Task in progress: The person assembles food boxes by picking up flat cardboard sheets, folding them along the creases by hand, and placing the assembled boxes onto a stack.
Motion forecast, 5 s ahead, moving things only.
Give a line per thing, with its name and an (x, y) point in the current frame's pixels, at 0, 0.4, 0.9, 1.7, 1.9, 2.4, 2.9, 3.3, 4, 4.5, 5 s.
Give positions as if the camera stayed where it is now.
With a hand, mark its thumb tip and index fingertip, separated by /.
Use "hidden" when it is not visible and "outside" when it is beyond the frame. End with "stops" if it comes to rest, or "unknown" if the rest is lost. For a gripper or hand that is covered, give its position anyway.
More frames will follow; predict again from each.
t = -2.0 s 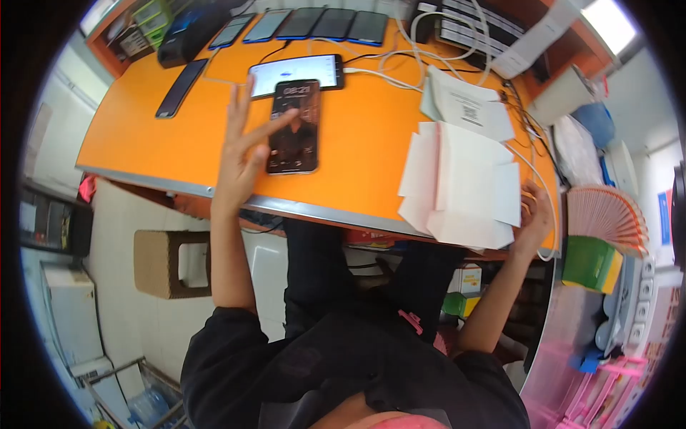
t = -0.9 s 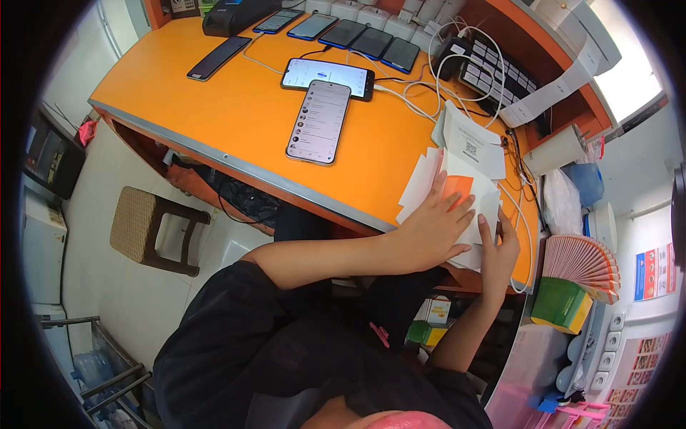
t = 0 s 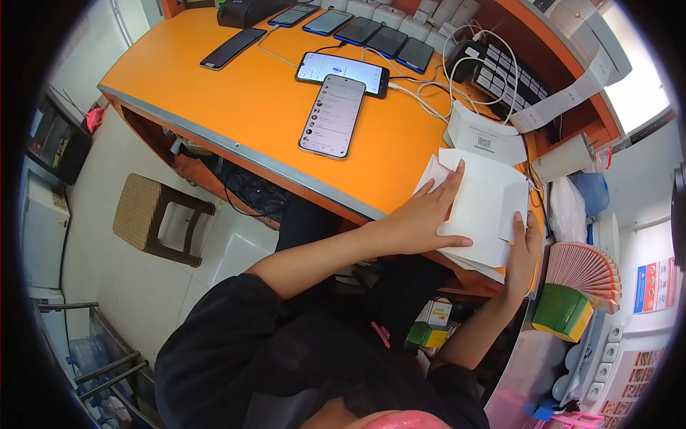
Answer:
white cardboard food box with green and orange print: (485, 189) (524, 189) (472, 182) (488, 182) (497, 176) (471, 176) (468, 178) (483, 178) (483, 146) (561, 41) hidden
left hand: (469, 248)/(460, 165) (451, 220)/(439, 142) (310, 94)/(320, 93) (314, 94)/(324, 88) (362, 187)/(372, 169) (465, 252)/(470, 230) (466, 254)/(462, 236) (454, 219)/(450, 220) (487, 255)/(496, 233) (593, 163)/(595, 139) (649, 154)/(649, 125)
right hand: (521, 213)/(514, 213) (549, 233)/(551, 218) (493, 221)/(514, 203) (511, 228)/(529, 217) (515, 228)/(521, 211) (487, 231)/(488, 219) (489, 234)/(491, 243) (480, 242)/(486, 246) (500, 247)/(504, 256) (609, 175)/(609, 183) (652, 151)/(654, 154)

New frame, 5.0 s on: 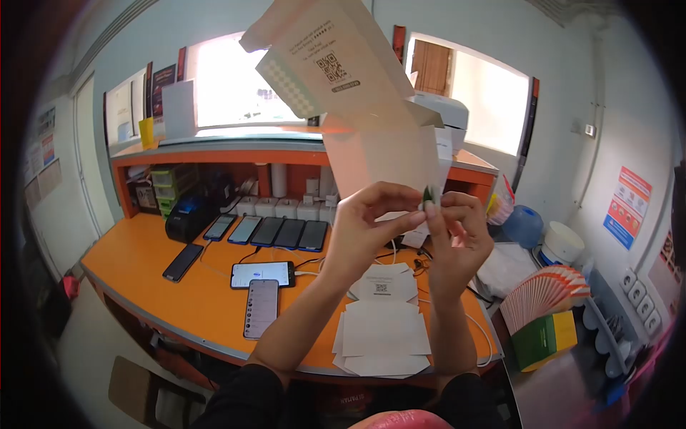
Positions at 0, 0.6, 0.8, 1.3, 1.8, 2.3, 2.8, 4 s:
white cardboard food box with green and orange print: (370, 123) (331, 165) (339, 170) (375, 170) (359, 184) (356, 182) (369, 190) (347, 184)
left hand: (421, 218)/(416, 195) (401, 202)/(397, 188) (393, 196)/(391, 186) (405, 213)/(403, 207) (374, 182)/(383, 179) (369, 183)/(369, 174) (396, 199)/(393, 185) (368, 181)/(371, 175)
right hand: (428, 209)/(430, 211) (414, 205)/(408, 193) (401, 202)/(401, 191) (396, 198)/(405, 180) (409, 206)/(409, 195) (398, 202)/(400, 199) (407, 197)/(412, 199) (378, 213)/(378, 180)

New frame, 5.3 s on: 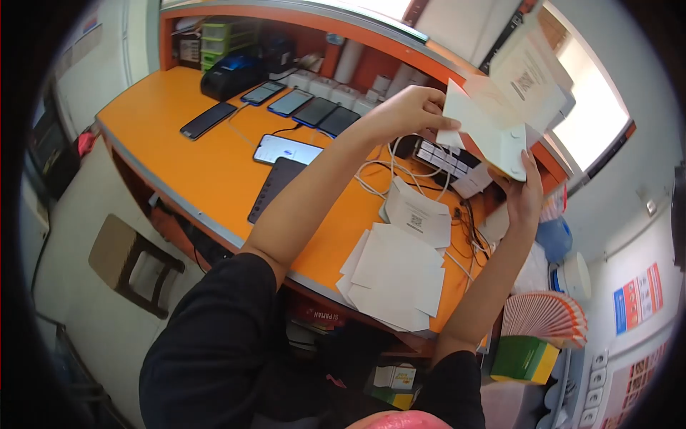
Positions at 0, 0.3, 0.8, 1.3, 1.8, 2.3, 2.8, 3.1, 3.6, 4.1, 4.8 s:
white cardboard food box with green and orange print: (502, 113) (443, 136) (387, 184) (406, 194) (404, 210) (406, 220) (416, 215) (416, 205) (429, 204) (447, 227) (438, 214)
left hand: (462, 127)/(455, 120) (392, 169)/(385, 159) (357, 222)/(352, 211) (358, 238)/(355, 220) (357, 238)/(353, 220) (355, 233)/(350, 222) (358, 238)/(350, 229) (356, 235)/(353, 228) (368, 238)/(362, 227) (385, 211)/(403, 193) (402, 215)/(422, 197)
right hand: (524, 153)/(512, 143) (475, 159)/(467, 158) (379, 240)/(386, 234) (369, 235)/(370, 235) (365, 236)/(364, 230) (364, 241)/(362, 228) (364, 243)/(363, 230) (367, 239)/(365, 226) (379, 230)/(379, 213) (424, 209)/(420, 199) (444, 209)/(441, 205)

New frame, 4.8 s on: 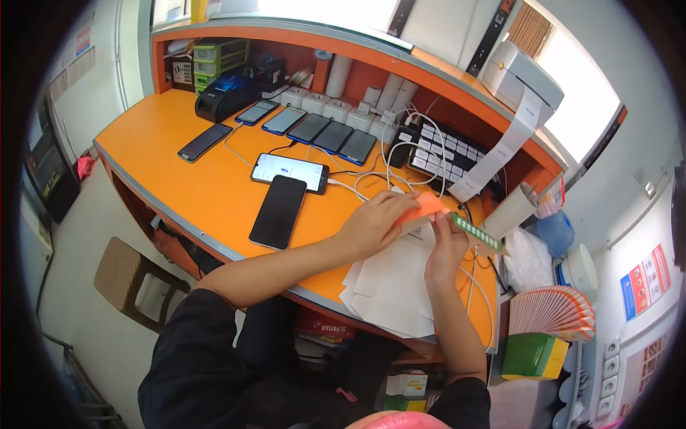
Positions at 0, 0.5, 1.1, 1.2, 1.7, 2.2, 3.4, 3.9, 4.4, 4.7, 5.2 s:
white cardboard food box with green and orange print: (434, 220) (446, 220) (437, 226) (442, 223) (435, 221) (429, 227) (407, 188) (427, 221) (463, 170) (460, 200) (477, 171)
left hand: (398, 224)/(417, 205) (391, 193)/(397, 178) (399, 202)/(402, 198) (400, 203)/(401, 200) (398, 200)/(398, 199) (398, 200)/(395, 200) (377, 187)/(379, 181) (397, 185)/(398, 175) (471, 90)/(388, 33) (535, 192)/(519, 120) (481, 120)/(467, 111)
right hand: (440, 215)/(437, 211) (416, 211)/(424, 197) (401, 221)/(408, 206) (409, 217)/(416, 206) unknown

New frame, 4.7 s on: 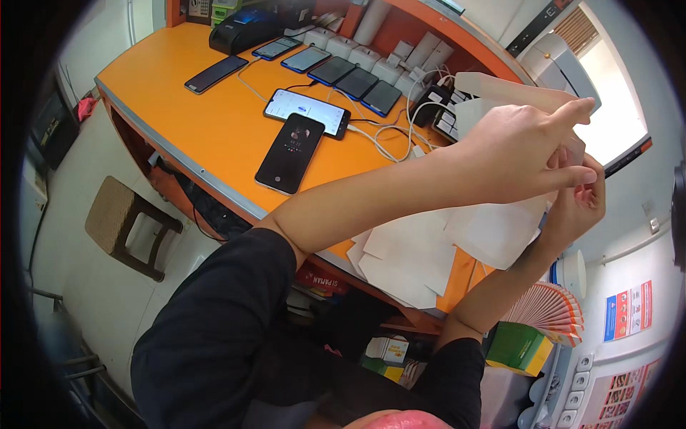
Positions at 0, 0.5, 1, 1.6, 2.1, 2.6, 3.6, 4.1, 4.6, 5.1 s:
white cardboard food box with green and orange print: (504, 177) (524, 152) (517, 145) (524, 130) (513, 126) (502, 117) (522, 124) (515, 115) (505, 115) (527, 153)
left hand: (587, 193)/(584, 117) (542, 102)/(526, 88) (540, 104)/(539, 91) (549, 125)/(551, 113) (545, 123)/(541, 107) (551, 113)/(547, 95) (547, 94)/(537, 86) (546, 94)/(527, 64) (510, 45)/(507, 49) (560, 125)/(561, 118)
right hand: (569, 154)/(572, 156) (551, 140)/(559, 141) (563, 143)/(563, 149) (565, 131)/(565, 140) (554, 126)/(553, 126) (558, 127)/(558, 116) (528, 115)/(570, 105) (534, 121)/(562, 95) (564, 139)/(581, 130) (579, 147)/(579, 140)

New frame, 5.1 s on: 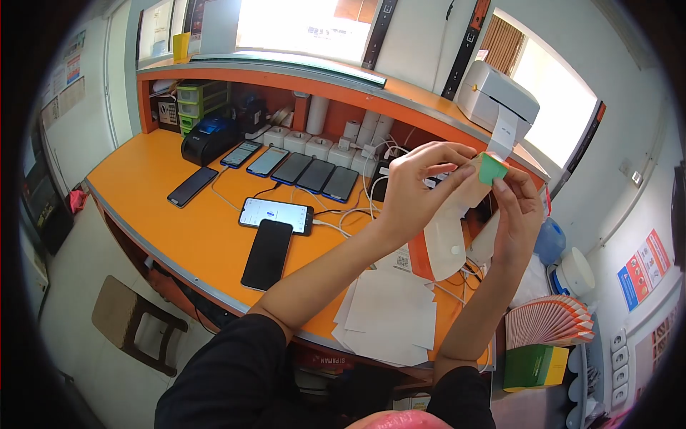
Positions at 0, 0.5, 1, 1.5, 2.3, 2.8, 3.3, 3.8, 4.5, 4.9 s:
white cardboard food box with green and orange print: (450, 209) (451, 206) (455, 211) (439, 227) (433, 234) (440, 231) (442, 219) (419, 217) (449, 242) (445, 229)
left hand: (471, 172)/(471, 164) (465, 163)/(465, 156) (475, 175)/(476, 167) (477, 170)/(489, 154) (488, 213)/(494, 201) (491, 223)/(502, 202) (494, 215)/(499, 169) (421, 110)/(439, 116) (459, 151)/(462, 164) (444, 135)/(448, 155)
right hand: (501, 178)/(502, 169) (472, 177)/(477, 167) (477, 184)/(482, 177) (481, 202)/(483, 179) (516, 215)/(516, 168) (518, 218)/(517, 168) (498, 196)/(491, 161) (544, 179)/(519, 172) (509, 174)/(483, 175) (497, 174)/(468, 188)

